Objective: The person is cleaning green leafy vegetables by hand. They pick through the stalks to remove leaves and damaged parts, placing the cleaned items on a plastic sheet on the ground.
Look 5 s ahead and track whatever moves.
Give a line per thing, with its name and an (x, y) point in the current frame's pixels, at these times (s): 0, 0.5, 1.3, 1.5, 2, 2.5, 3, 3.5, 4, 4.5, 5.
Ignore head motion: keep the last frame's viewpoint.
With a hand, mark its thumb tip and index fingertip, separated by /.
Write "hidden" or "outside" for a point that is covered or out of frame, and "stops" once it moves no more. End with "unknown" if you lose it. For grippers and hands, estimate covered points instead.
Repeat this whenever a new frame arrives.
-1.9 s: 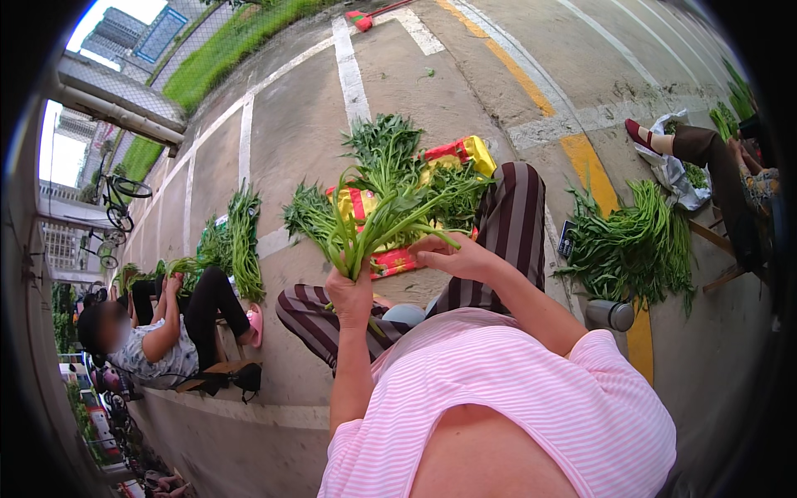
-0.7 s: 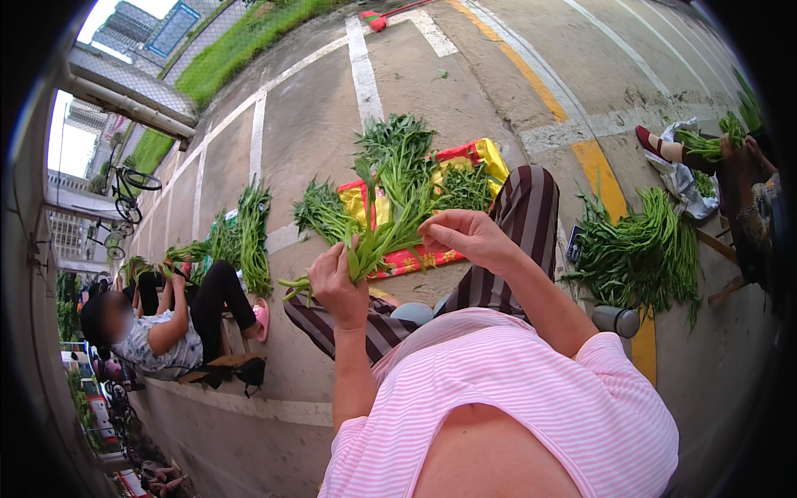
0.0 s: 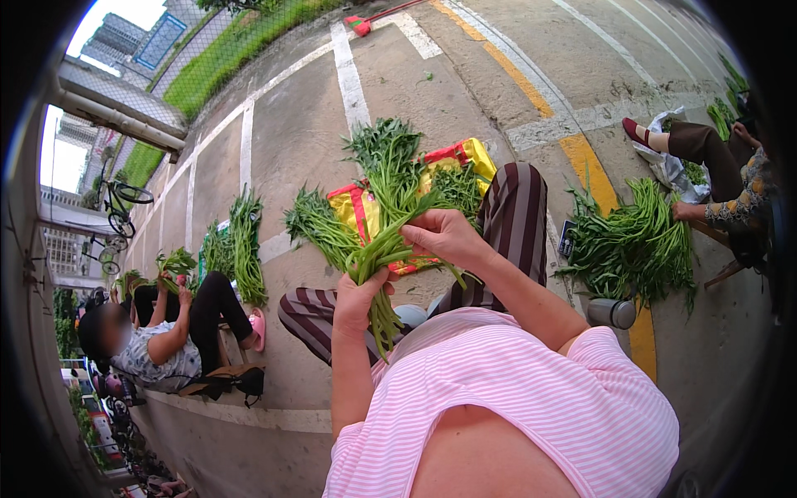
bunch of water spinach: (380, 247) (347, 235) (330, 233) (326, 233) (328, 230) (329, 238) (332, 236) (329, 229) (313, 220) (309, 192) (312, 178)
left hand: (385, 269)/(386, 265) (327, 256)/(351, 255) (309, 263)/(334, 249) (307, 262)/(330, 246) (308, 261)/(332, 248) (308, 267)/(335, 258) (314, 268)/(342, 257) (307, 262)/(331, 247) (293, 236)/(316, 223) (289, 224)/(313, 210) (290, 206)/(310, 198)
right hand: (406, 230)/(403, 233) (447, 200)/(437, 205) (428, 226)/(419, 229) (432, 220)/(426, 218) (423, 216)/(421, 206) (436, 213)/(439, 212) (438, 203)/(436, 210) (452, 181)/(449, 188) (443, 166)/(448, 172) (442, 174)/(444, 175) (426, 183)/(428, 182)

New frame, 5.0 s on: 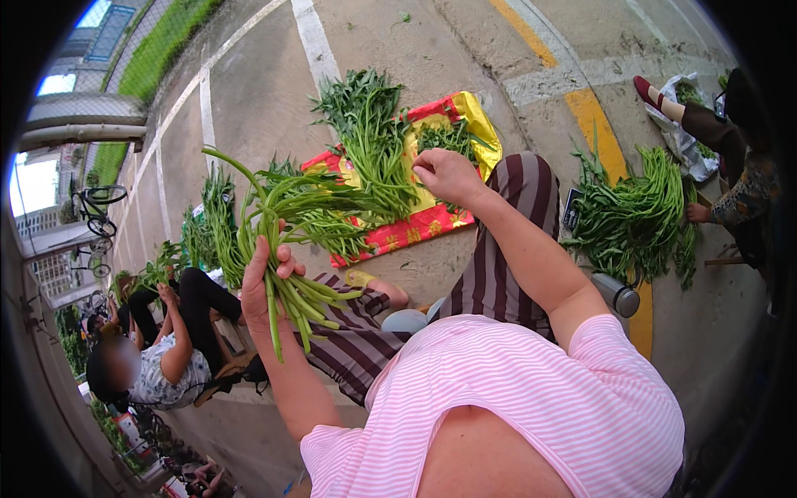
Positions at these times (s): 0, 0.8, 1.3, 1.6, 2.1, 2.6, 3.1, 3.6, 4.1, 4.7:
bunch of water spinach: (274, 207) (333, 121) (356, 147) (361, 160) stops
left hand: (255, 241)/(278, 222) (340, 122)/(347, 127) (372, 174)/(369, 175) (378, 184)/(357, 181) (369, 185)/(351, 192) (342, 219)/(320, 234) (315, 242)/(308, 245) (316, 246)/(314, 243) (330, 220)/(326, 234) (329, 232)/(325, 235)
right hand: (418, 171)/(420, 167) (444, 179)/(446, 175) (442, 180)/(441, 173) (443, 180)/(442, 175) (446, 179)/(445, 175) (448, 184)/(447, 180) (455, 187)/(455, 183) (448, 186)/(447, 182) (444, 188)/(442, 183) (440, 186)/(438, 182)

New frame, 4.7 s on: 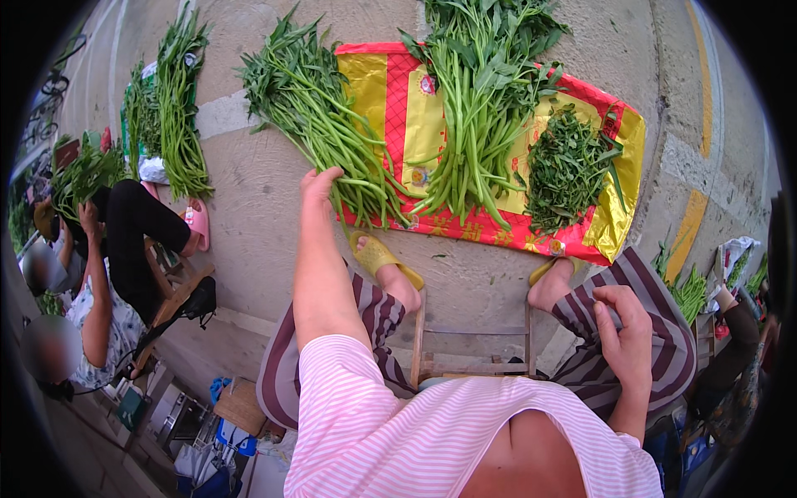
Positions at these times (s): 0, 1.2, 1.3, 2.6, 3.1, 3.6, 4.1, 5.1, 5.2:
bunch of water spinach: (305, 124) (305, 124) (305, 124) (309, 139) (313, 139) (306, 147) (300, 147) (217, 115) (203, 125)
left hand: (343, 168)/(333, 165) (337, 168)/(339, 166) (338, 168)/(340, 166) (343, 172)/(334, 158) (326, 186)/(320, 171) (317, 184)/(314, 176) (316, 182)/(309, 175) (218, 152)/(201, 147) (214, 159)/(205, 154)
right hand: (602, 307)/(604, 297) (456, 266)/(453, 248) (439, 255)/(435, 235) (353, 172)/(374, 158) (361, 169)/(369, 165) (363, 184)/(349, 166) (364, 188)/(352, 169) (359, 172)/(352, 147) (357, 172)/(350, 147)

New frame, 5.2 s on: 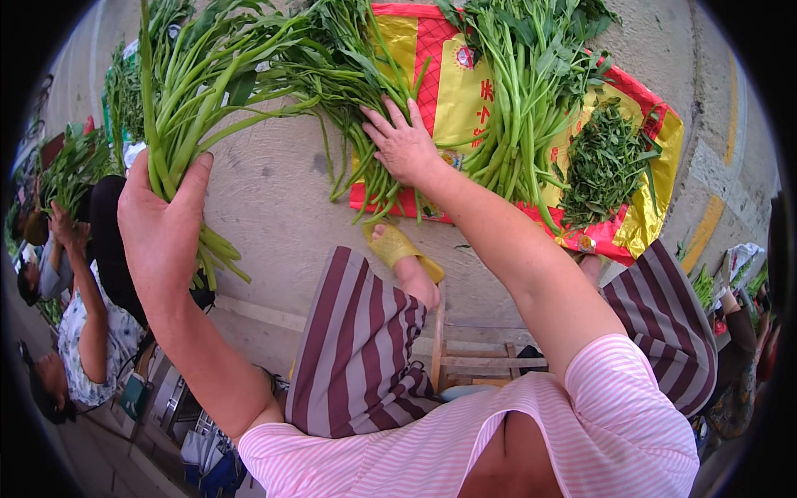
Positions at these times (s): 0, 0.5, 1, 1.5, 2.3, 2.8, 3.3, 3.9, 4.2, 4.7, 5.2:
bunch of water spinach: (184, 106) (94, 152) (61, 337) (158, 339) (180, 344) (189, 378) (220, 390) (355, 492) outside (504, 497) outside
single water spinach stalk: hidden hidden hidden hidden (330, 48) (349, 109) (332, 475) (405, 491) hidden hidden hidden
left hand: (202, 152)/(190, 144) (115, 205)/(105, 205) unknown

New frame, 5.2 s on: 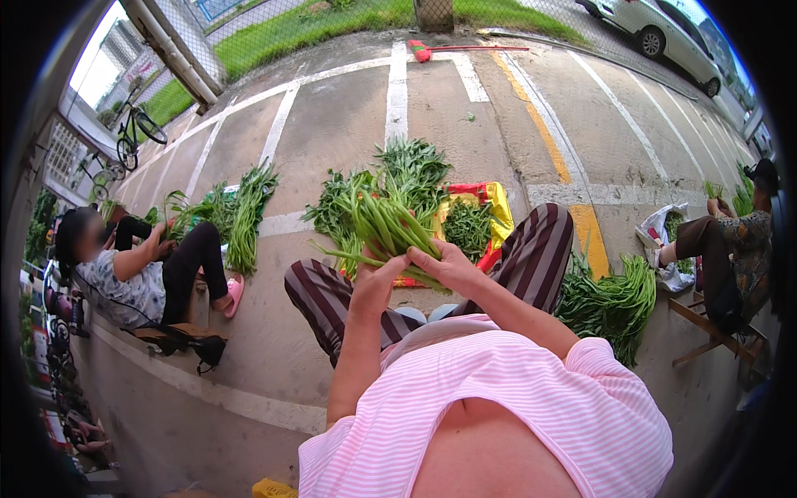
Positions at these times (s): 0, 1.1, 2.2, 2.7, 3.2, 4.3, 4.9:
bunch of water spinach: (389, 227) (356, 214) (374, 192) (357, 203) (330, 196) (344, 173) (348, 179)
left hand: (403, 258)/(400, 224) (376, 245)/(382, 229) (374, 247)/(392, 237) (373, 240)/(376, 235) (344, 234)/(353, 230) (348, 220)/(368, 220) (359, 228)/(373, 221)
right hand: (414, 246)/(403, 253) (433, 252)/(428, 246) (434, 190)/(419, 190) (466, 187)/(454, 182) (464, 189)/(450, 187) (465, 188)/(465, 170) (456, 193)/(455, 180)

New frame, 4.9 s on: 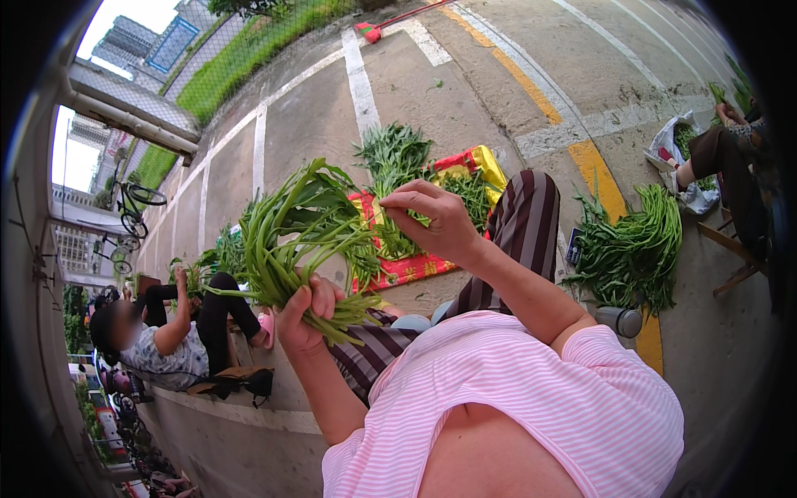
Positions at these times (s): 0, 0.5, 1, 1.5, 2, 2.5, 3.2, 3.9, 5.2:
bunch of water spinach: (276, 249) (280, 250) (291, 242) (297, 229) (310, 223) (316, 223) (314, 227) (321, 227) (367, 239)
left hand: (302, 290)/(315, 277) (302, 283)/(319, 276) (319, 271)/(334, 261) (307, 257)/(324, 249) (316, 252)/(334, 237) (320, 256)/(339, 242) (314, 262)/(333, 244) (318, 259)/(337, 242) (394, 273)/(394, 261)
right hand: (393, 214)/(386, 203) (397, 207)/(394, 202) (393, 192)/(390, 193) (411, 180)/(409, 183) (401, 194)/(391, 189) (400, 204)/(396, 204) (420, 179)/(421, 169) (396, 221)/(393, 217) (390, 244)/(377, 263)

